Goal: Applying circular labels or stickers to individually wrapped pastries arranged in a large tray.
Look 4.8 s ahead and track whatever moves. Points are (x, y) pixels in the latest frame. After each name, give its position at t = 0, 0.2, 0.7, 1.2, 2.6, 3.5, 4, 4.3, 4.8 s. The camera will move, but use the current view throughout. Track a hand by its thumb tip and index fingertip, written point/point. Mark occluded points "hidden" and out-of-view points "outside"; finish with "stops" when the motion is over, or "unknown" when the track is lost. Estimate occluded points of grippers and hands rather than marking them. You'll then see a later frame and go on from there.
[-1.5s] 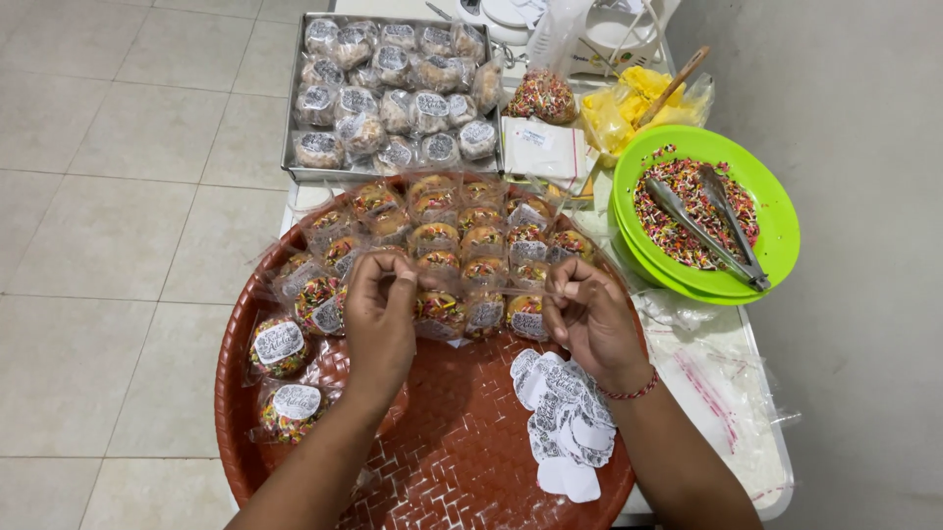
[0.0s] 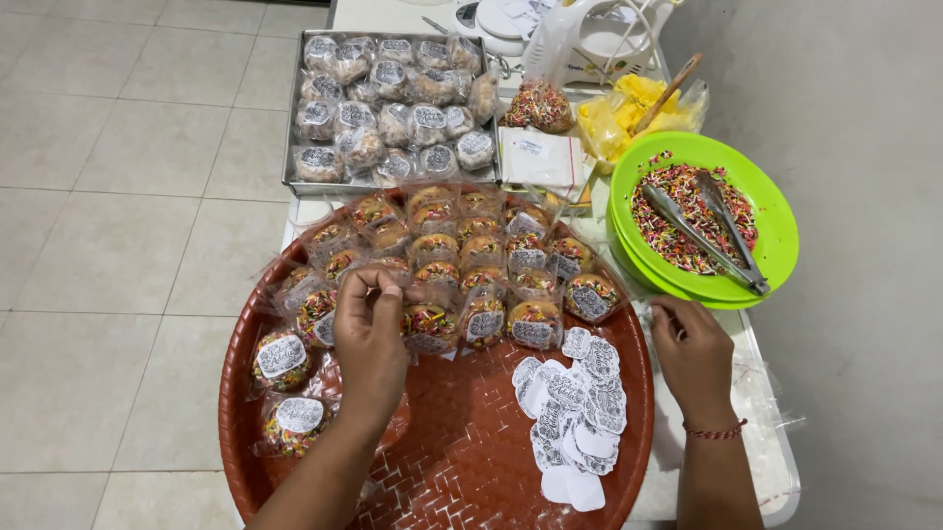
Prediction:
right hand: (658, 309)/(654, 300) (663, 315)/(642, 300) (672, 322)/(648, 296) (678, 320)/(659, 318) (670, 324)/(646, 298) (703, 328)/(768, 266) (733, 319)/(730, 307) (741, 303)/(737, 295) (797, 327)/(874, 332)

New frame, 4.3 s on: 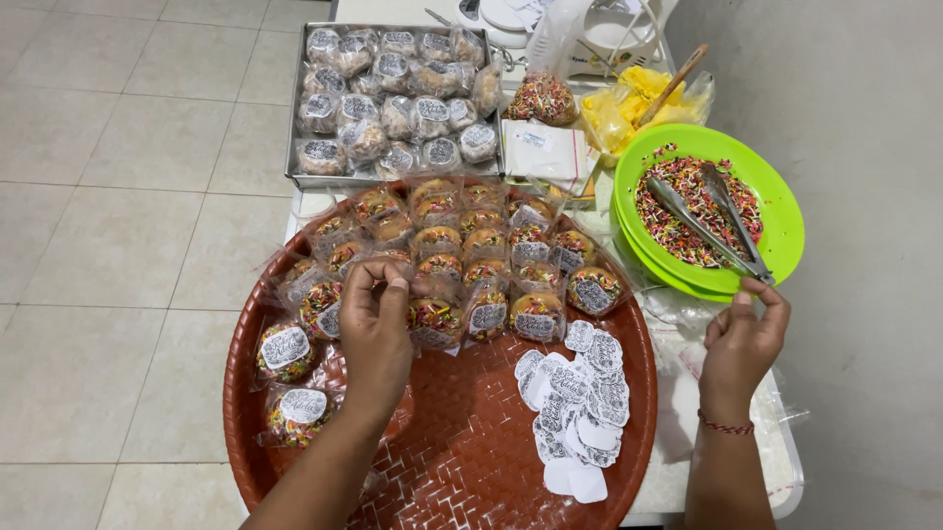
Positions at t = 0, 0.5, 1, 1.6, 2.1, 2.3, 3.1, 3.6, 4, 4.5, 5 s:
wrapped sprinkle pastry with label: (433, 318) (433, 317) (459, 324) (500, 326) (506, 317) stops
left hand: (398, 277)/(404, 282) (396, 275)/(404, 280) (424, 285)/(428, 292) (469, 300)/(462, 282) (503, 325)/(489, 304) (503, 324)/(487, 303) (480, 303)/(478, 305) (466, 301)/(471, 302) (494, 320)/(489, 290) (483, 309)/(487, 292) (487, 309)/(490, 294)
right hand: (746, 296)/(743, 288) (803, 319)/(881, 324) (491, 358)/(487, 294) (516, 333)/(510, 300) (530, 313)/(518, 287) (539, 298)/(520, 284) (536, 301)/(522, 295) (544, 294)/(534, 294) (547, 294)/(543, 299) (529, 321)/(519, 288) (536, 305)/(526, 295)

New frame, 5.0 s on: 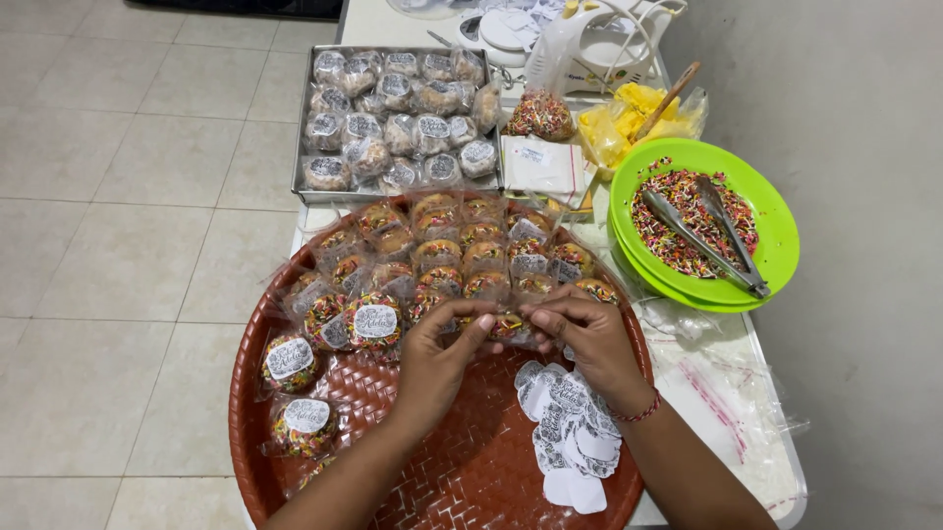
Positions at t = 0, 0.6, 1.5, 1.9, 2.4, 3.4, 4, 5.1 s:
wrapped sprinkle pastry with label: (508, 325) (511, 329) (500, 334) (498, 339) (494, 328) (445, 319) (329, 382) (373, 386)
left hand: (488, 319)/(491, 304) (487, 321)/(478, 331) (485, 342)/(475, 355) (477, 333)/(476, 340) (458, 312)/(472, 314) (444, 342)/(437, 308) (319, 382)/(293, 370) (332, 424)/(281, 379)
right hand: (536, 315)/(526, 305) (531, 318)/(538, 328) (529, 322)/(542, 351) (524, 332)/(538, 320) (514, 351)/(504, 314) (531, 308)/(529, 313) (517, 330)/(521, 333) (517, 333)/(520, 336)

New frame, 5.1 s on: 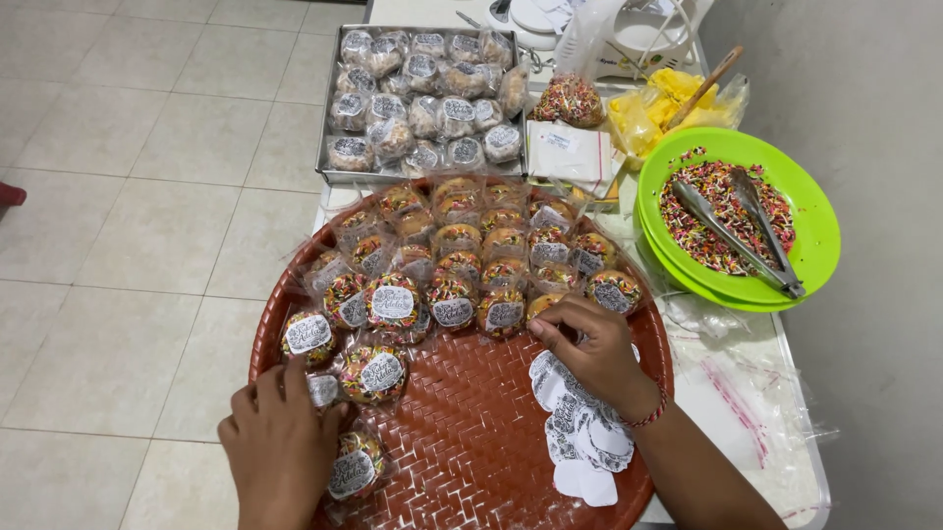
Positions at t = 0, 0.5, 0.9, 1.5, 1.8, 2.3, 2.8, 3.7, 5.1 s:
wrapped sprinkle pastry with label: (392, 302) (392, 302) (403, 294) (402, 296) (459, 290) (521, 329) (527, 319) (524, 324) (518, 337)
left hand: (345, 407)/(297, 359) (402, 367)/(375, 334) (435, 322)/(376, 244) (421, 315)/(376, 225) (490, 329)/(432, 216) (538, 358)/(502, 279) (494, 297)/(486, 273) (493, 297)/(494, 301) (506, 314)/(518, 309)
right hand: (533, 327)/(537, 330) (533, 327)/(536, 331) (532, 321)/(532, 327) (533, 321)/(533, 327) (534, 321)/(530, 329) (515, 362)/(526, 320) (529, 327)/(530, 291) (528, 334)/(526, 295) (542, 318)/(531, 337)

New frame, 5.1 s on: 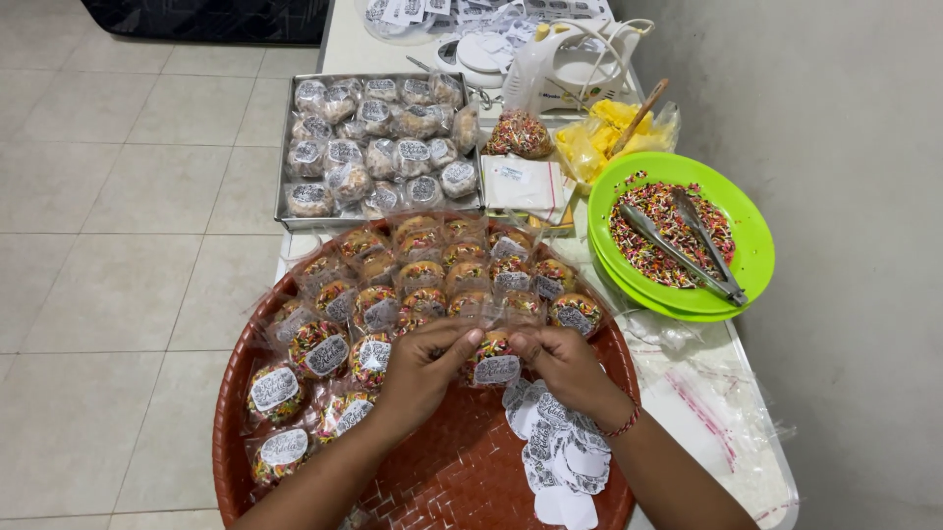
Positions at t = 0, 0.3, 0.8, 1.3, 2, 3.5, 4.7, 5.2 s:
wrapped sprinkle pastry with label: (494, 359) (493, 359) (493, 365) (478, 375) (497, 403) (486, 391) stops
left hand: (480, 338)/(491, 332) (477, 334)/(490, 323) (477, 330)/(491, 323) (475, 335)/(487, 341) (506, 366)/(520, 365) (499, 362)/(507, 368) (494, 358)/(504, 363) (498, 362)/(502, 374)
right hand: (515, 339)/(507, 358) (518, 335)/(496, 327) (523, 336)/(502, 339) (528, 336)/(510, 321) (505, 353)/(502, 348) (503, 353)/(507, 361) (510, 342)/(507, 349) (496, 363)/(493, 359)

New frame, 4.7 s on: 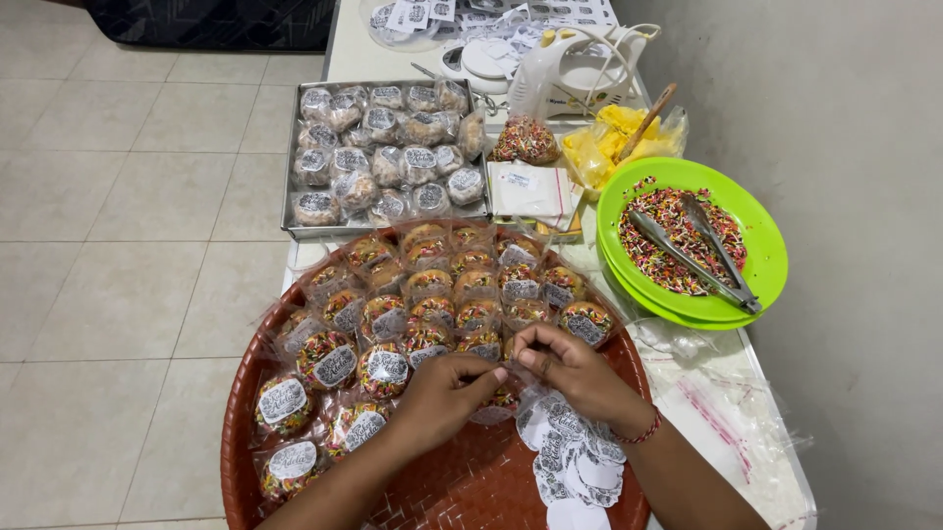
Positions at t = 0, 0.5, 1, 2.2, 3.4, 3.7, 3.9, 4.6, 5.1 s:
wrapped sprinkle pastry with label: (498, 399) (496, 404) (496, 405) (498, 405) (434, 342) (410, 327) (417, 330) (429, 338) (484, 376)
left hand: (504, 372)/(514, 376) (508, 376)/(512, 388) (508, 378)/(516, 384) (513, 379)/(516, 388) (407, 299)/(430, 303) (369, 282)/(400, 285) (380, 285)/(409, 289) (400, 292)/(424, 297) (463, 334)/(483, 333)
right hand: (520, 356)/(517, 363) (506, 377)/(503, 373) (525, 378)/(520, 379) (507, 379)/(506, 375) (560, 343)/(561, 346) (541, 356)/(542, 358) (534, 368)/(535, 372) (564, 315)/(573, 309) (520, 365)/(518, 347)

